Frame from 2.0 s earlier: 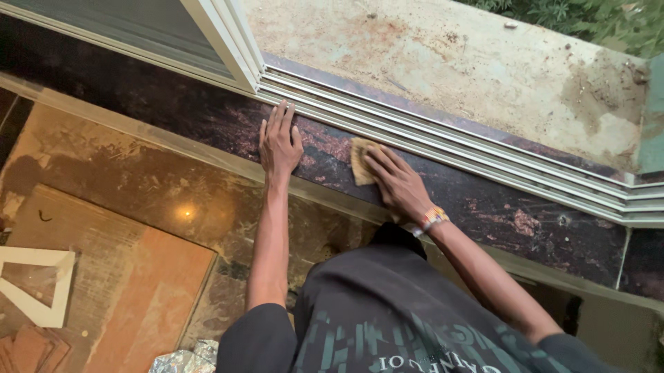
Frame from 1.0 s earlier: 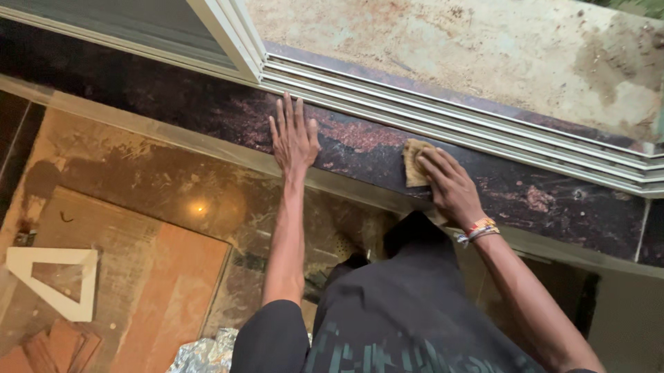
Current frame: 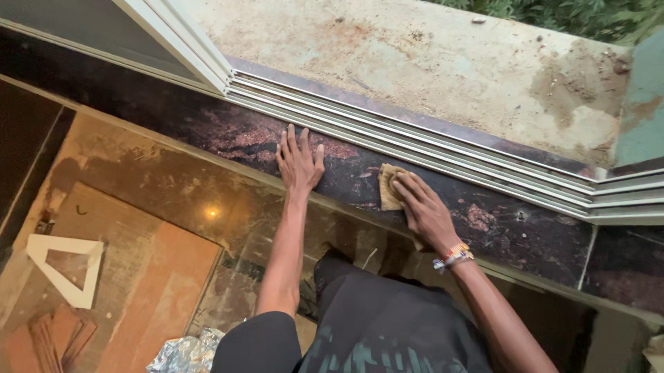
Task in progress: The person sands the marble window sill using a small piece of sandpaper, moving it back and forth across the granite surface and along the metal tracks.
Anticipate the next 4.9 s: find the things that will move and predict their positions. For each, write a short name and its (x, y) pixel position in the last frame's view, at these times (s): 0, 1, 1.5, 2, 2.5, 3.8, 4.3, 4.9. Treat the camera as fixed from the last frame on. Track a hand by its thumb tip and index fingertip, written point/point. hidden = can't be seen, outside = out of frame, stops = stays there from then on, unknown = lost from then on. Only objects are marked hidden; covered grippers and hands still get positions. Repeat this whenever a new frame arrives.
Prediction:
tan folded sandpaper piece: (392, 188) (389, 186) (355, 161) (403, 180) (358, 162) (383, 180) (417, 195) (362, 163)
right hand: (399, 203)/(392, 180) (401, 201)/(391, 179) (371, 176)/(356, 150) (412, 199)/(406, 176) (377, 177)/(360, 154) (401, 193)/(385, 172) (432, 207)/(419, 186) (382, 176)/(365, 155)

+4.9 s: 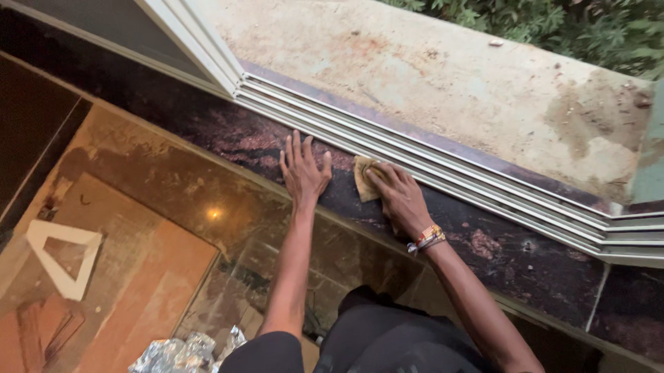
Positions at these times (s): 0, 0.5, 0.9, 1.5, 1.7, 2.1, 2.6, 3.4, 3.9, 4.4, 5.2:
tan folded sandpaper piece: (366, 178) (413, 198) (361, 176) (403, 205) (374, 182) (370, 188) (421, 211) (410, 203) (414, 199) (423, 208) (439, 212)
left hand: (327, 155)/(308, 137) (327, 156)/(309, 139) (331, 160)/(314, 135) (331, 162)/(312, 137) (332, 161)/(313, 137) (330, 162)/(312, 136) (374, 179)/(350, 154) (392, 201)/(363, 166) (387, 186)/(363, 167) (386, 184)/(364, 165) (390, 183)/(369, 164)
right hand: (387, 194)/(370, 170) (425, 210)/(421, 187) (379, 191)/(362, 164) (419, 222)/(408, 195) (393, 203)/(376, 171) (395, 207)/(372, 177) (438, 229)/(426, 199) (428, 218)/(414, 194) (429, 217)/(415, 192) (443, 223)/(430, 200) (459, 229)/(446, 205)

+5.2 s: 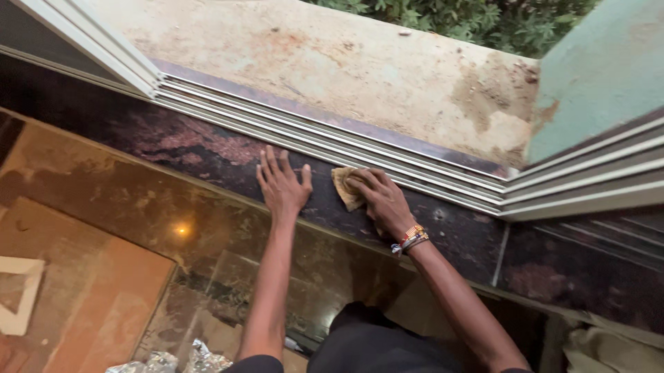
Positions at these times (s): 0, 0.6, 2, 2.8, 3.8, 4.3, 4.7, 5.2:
tan folded sandpaper piece: (348, 188) (445, 209) (467, 216) (472, 248) (408, 204) (419, 205) (372, 207) (385, 204)
right hand: (368, 202)/(351, 180) (454, 221)/(456, 198) (468, 240)/(476, 217) (467, 251)/(469, 255) (403, 232)/(415, 202) (420, 225)/(428, 208) (383, 225)/(372, 204) (395, 218)/(394, 192)

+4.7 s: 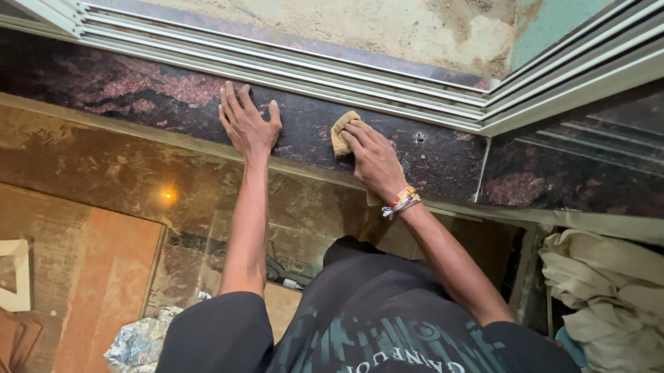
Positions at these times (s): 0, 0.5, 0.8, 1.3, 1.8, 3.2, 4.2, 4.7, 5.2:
tan folded sandpaper piece: (345, 135) (360, 130) (303, 112) (366, 135) (287, 109) (302, 127) (276, 124) (328, 131) (276, 118)
left hand: (272, 104)/(244, 87) (271, 104)/(244, 86) (269, 103)/(243, 85) (268, 103)/(243, 86) (257, 96)/(246, 88) (256, 98)/(249, 90) (248, 99)/(233, 83) stops
right hand: (359, 153)/(345, 131) (371, 144)/(368, 117) (318, 128)/(301, 102) (374, 155)/(370, 125) (289, 132)/(286, 99) (309, 140)/(299, 112) (287, 136)/(271, 110) (339, 143)/(324, 118) (288, 127)/(274, 101)

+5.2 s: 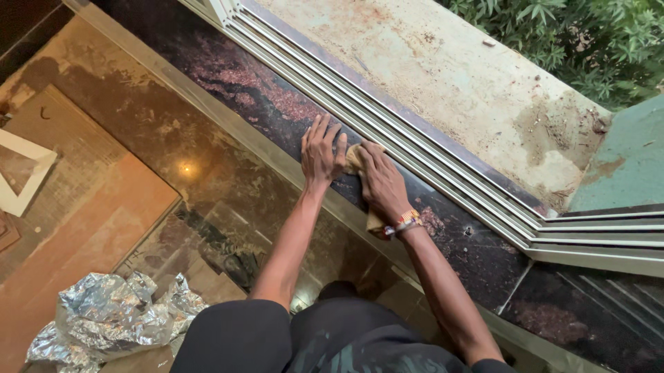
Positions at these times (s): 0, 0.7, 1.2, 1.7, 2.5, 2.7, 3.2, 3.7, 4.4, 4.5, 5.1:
tan folded sandpaper piece: (356, 161) (354, 157) (355, 162) (342, 148) (357, 171) (342, 149) (302, 119) (323, 141) (286, 109) (286, 108) (312, 132)
left hand: (343, 134)/(337, 123) (343, 133)/(336, 123) (341, 132)/(332, 119) (343, 134)/(329, 114) (286, 117)/(277, 90) (287, 115)/(268, 83) (296, 126)/(273, 84) (297, 130)/(274, 96) (290, 160)/(278, 100) stops
right hand: (362, 171)/(361, 146) (364, 169)/(359, 143) (356, 178)/(355, 155) (345, 145)/(339, 128) (366, 176)/(363, 155) (353, 155)/(350, 133) (315, 129)/(304, 106) (330, 153)/(327, 132) (299, 118)/(289, 99) (294, 115)/(287, 98) (324, 140)/(313, 123)

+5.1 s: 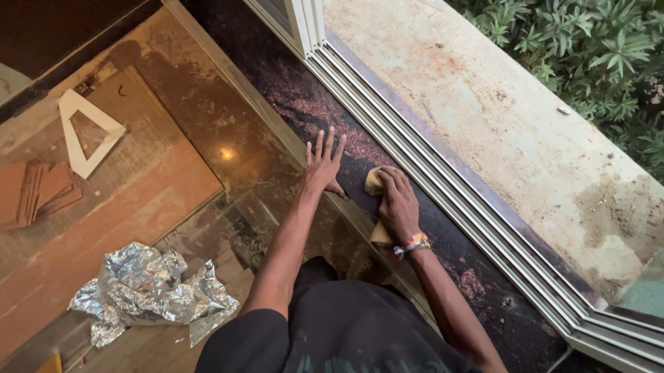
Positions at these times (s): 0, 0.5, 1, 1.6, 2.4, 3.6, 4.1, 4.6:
tan folded sandpaper piece: (377, 182) (355, 153) (369, 168) (356, 153) (338, 123) (303, 100) (325, 131) (300, 95)
left hand: (344, 196)/(342, 134) (339, 187)/(345, 132) (340, 190)/(344, 133) (341, 189)/(343, 134) (317, 169)/(315, 120) (306, 148)/(297, 101) (300, 151)/(292, 101) (298, 138)/(289, 97)
right hand: (387, 192)/(380, 174) (360, 163)/(359, 142) (372, 181)/(378, 156) (357, 170)/(361, 148) (347, 137)/(342, 113) (313, 113)/(306, 91) (332, 143)/(329, 124) (308, 104)/(305, 87)

